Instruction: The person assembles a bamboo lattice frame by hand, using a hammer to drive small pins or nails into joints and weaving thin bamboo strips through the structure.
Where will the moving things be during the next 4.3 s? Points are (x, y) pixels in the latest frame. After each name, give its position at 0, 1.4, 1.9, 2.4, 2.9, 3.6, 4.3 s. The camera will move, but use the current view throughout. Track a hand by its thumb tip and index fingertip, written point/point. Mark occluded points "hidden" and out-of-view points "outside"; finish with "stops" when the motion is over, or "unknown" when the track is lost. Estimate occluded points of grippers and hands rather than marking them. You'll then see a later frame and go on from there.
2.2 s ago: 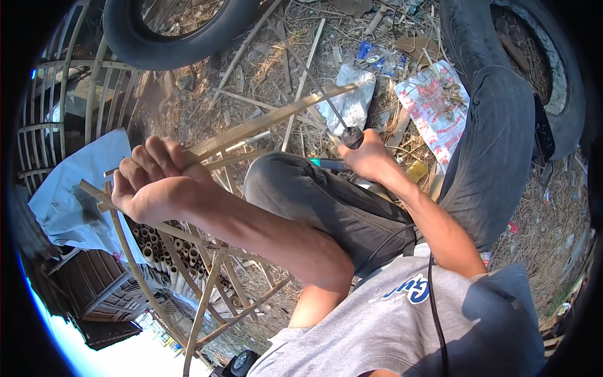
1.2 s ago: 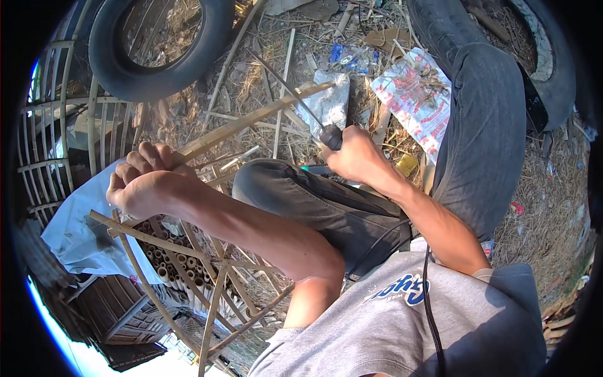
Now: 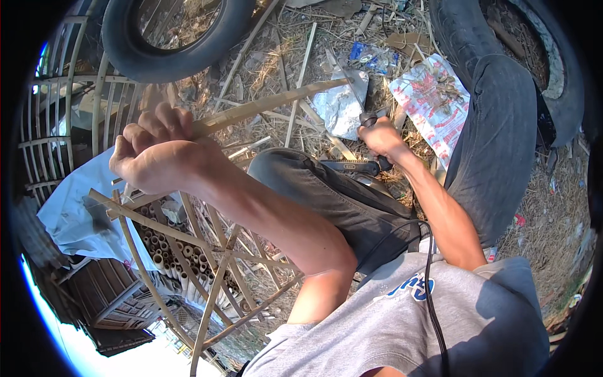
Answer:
machete with black handle: (365, 113) (363, 112) (351, 119) (359, 115) (345, 119) (374, 111) (353, 109)
long bamboo strip: (236, 114) (220, 132) (223, 126) (228, 121) (213, 128) (207, 135) (232, 113)
left hand: (117, 144)/(144, 148) (118, 144)/(142, 133) (127, 154)/(144, 139) (133, 155)/(143, 146) (123, 149)/(147, 163) (129, 180)/(162, 185) (128, 146)/(149, 134)
right hand: (360, 131)/(365, 142) (358, 130)/(367, 139) (346, 138)/(354, 144) (352, 131)/(359, 138) (345, 138)/(355, 143) (368, 136)/(375, 144) (349, 136)/(356, 141)

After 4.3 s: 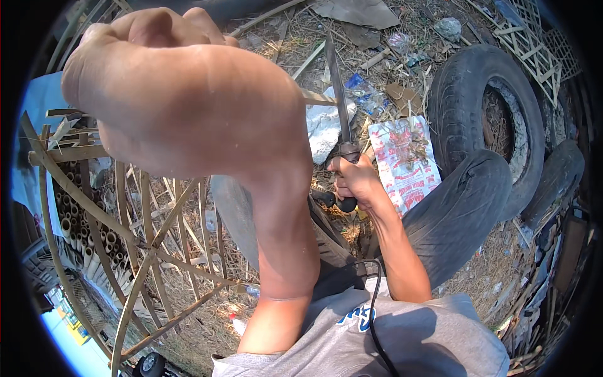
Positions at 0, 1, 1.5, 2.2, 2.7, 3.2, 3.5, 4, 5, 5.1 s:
machete with black handle: (347, 139) (328, 150) (330, 148) (345, 136) (339, 138) (328, 143) (351, 134) (336, 142) (331, 145) (363, 142)
long bamboo strip: (311, 97) (251, 96) (266, 85) (275, 70) (297, 63) (301, 87) (335, 65) (261, 69) (282, 69) (286, 54)
left hand: (120, 53)/(166, 51) (92, 86)/(134, 64) (100, 50)/(120, 121) (119, 39)/(151, 28) outside (73, 30)/(117, 106) outside/(174, 63) (112, 51)/(143, 39) (100, 16)/(123, 94) (126, 15)/(134, 54)
right hand: (333, 164)/(337, 170) (323, 162)/(328, 171) (320, 166)/(324, 175) (331, 156)/(333, 165) (327, 158)/(334, 171) (317, 159)/(323, 172) (334, 155)/(341, 162) (323, 160)/(326, 168) (325, 161)/(329, 169) (335, 155)/(335, 166)

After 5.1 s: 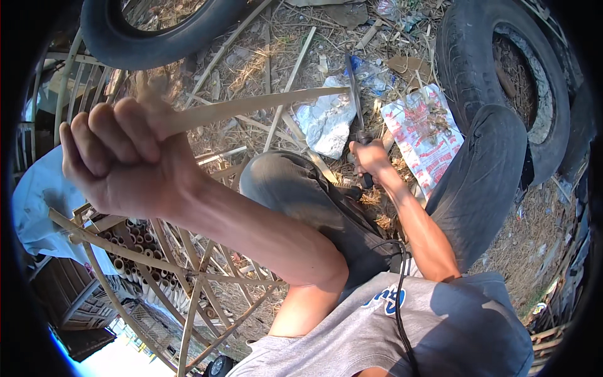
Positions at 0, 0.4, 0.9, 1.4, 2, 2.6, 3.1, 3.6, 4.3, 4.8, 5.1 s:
machete with black handle: (362, 130) (357, 126) (325, 132) (309, 131) (286, 142) (336, 134) (338, 115) (356, 131) (330, 123) (339, 91) (343, 87)
long bamboo strip: (221, 111) (221, 117) (206, 122) (212, 123) (213, 141) (206, 141) (204, 171) hidden hidden (164, 238) (199, 193)
left hand: (76, 171)/(102, 188) (91, 175)/(106, 146) (88, 180)/(109, 180) (87, 153)/(109, 177) (86, 192)/(104, 194) (72, 188)/(99, 192) (68, 150)/(112, 155) (66, 157)/(112, 142) (49, 172)/(99, 173) (49, 251)/(93, 266) (115, 56)/(131, 117)
right hand: (337, 152)/(340, 162) (340, 146)/(345, 160) (323, 153)/(330, 163) (308, 148)/(318, 158) (289, 172)/(302, 181) (324, 159)/(333, 169) (329, 147)/(338, 155) (351, 152)/(354, 158) (315, 154)/(329, 159) (329, 124)/(341, 129) (313, 151)/(334, 106)

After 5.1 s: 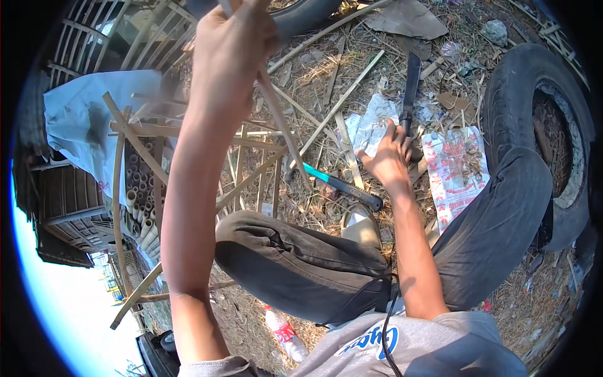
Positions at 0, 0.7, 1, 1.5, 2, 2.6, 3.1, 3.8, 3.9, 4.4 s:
long bamboo strip: (269, 94) (325, 153) (316, 146) (320, 143) (319, 142) (320, 144) (310, 145) (320, 147) (335, 147) (340, 162)
pale thin bamboo strip: (334, 109) (334, 109) (334, 109) (334, 109) (336, 113) (331, 115) (335, 111) (324, 172) (327, 178) (334, 189)
left hand: outside/(254, 19) (339, 112)/(323, 114) (333, 114)/(321, 109) (342, 113)/(333, 112) (341, 115)/(336, 109) (342, 117)/(340, 113) (340, 105)/(341, 97) (345, 135)/(343, 126) (346, 144)/(343, 133) (363, 153)/(348, 148)
right hand: (363, 153)/(394, 119) (354, 179)/(364, 177) (399, 169)/(403, 174) (472, 175)/(470, 177) (459, 173)/(462, 175) (457, 170)/(460, 172) (460, 166)/(456, 183) (438, 151)/(437, 162) (432, 146)/(431, 158) (351, 186)/(357, 189)

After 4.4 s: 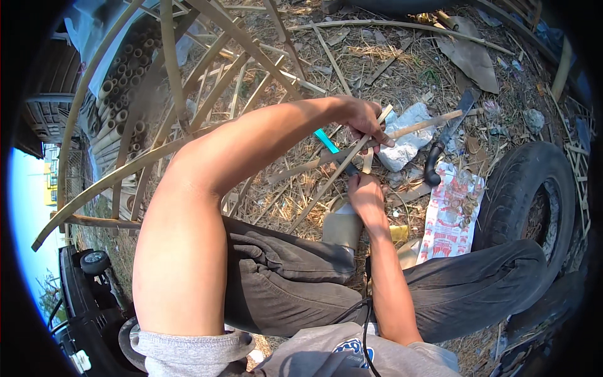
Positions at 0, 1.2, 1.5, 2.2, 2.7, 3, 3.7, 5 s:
long bamboo strip: (363, 146) (347, 150) (340, 142) (356, 138) (366, 108) (374, 114) (356, 122) (353, 134)
pale thin bamboo strip: (339, 170) (341, 175) (329, 168) (333, 164) (340, 139) (332, 156) (324, 165) (332, 176)
claw hammer with teal and black handle: (338, 154) (419, 195) (418, 196) (421, 194) (491, 188) (503, 189) (449, 213) (424, 204)
left hand: (392, 149)/(377, 137) (399, 140)/(370, 148) (387, 134)/(365, 137) (380, 138)/(366, 135) (391, 106)/(374, 109) (363, 128)/(351, 137) (339, 138)/(333, 140) (401, 154)/(377, 114)
right hand: (354, 174)/(356, 179) (438, 195)/(450, 199) (430, 185)/(442, 189) (424, 178)/(432, 185) (505, 168)/(511, 182) (519, 174)/(522, 190) (469, 220)/(459, 228) (422, 169)/(417, 181)

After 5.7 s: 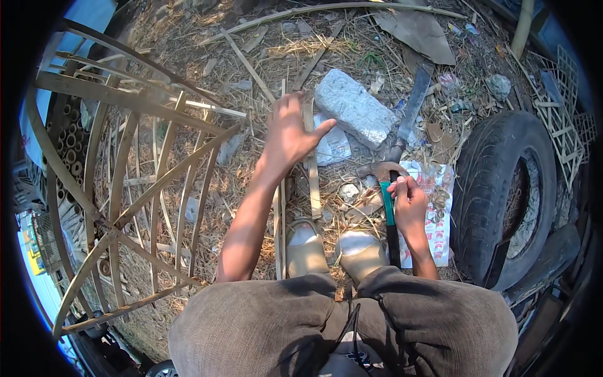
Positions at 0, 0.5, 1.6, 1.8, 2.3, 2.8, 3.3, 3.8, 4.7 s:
long bamboo strip: (284, 188) (283, 167) (369, 191) (438, 167) (349, 153) (387, 137) (336, 96) (396, 136) (386, 171)
pale thin bamboo strip: (277, 212) (278, 211) (308, 231) (300, 217) (301, 205) (290, 203) (292, 204) (289, 165) (344, 160)
pale concrete block: (354, 107) (351, 105) (342, 135) stops
left hand: (331, 125)/(300, 93) (290, 159)/(264, 152) (335, 180)/(339, 181) (314, 155)/(324, 161) (321, 137)/(321, 140) (294, 128)/(296, 128) (295, 137)/(298, 136) (340, 71)/(340, 75) (336, 211)/(321, 190)
right hand: (399, 179)/(393, 189) (374, 86)/(374, 87) (421, 128)/(413, 136) (487, 99)/(472, 113) (370, 143)/(369, 158) (326, 104)/(332, 110) (379, 59)/(378, 84) (405, 85)/(394, 99) (401, 145)/(385, 149)

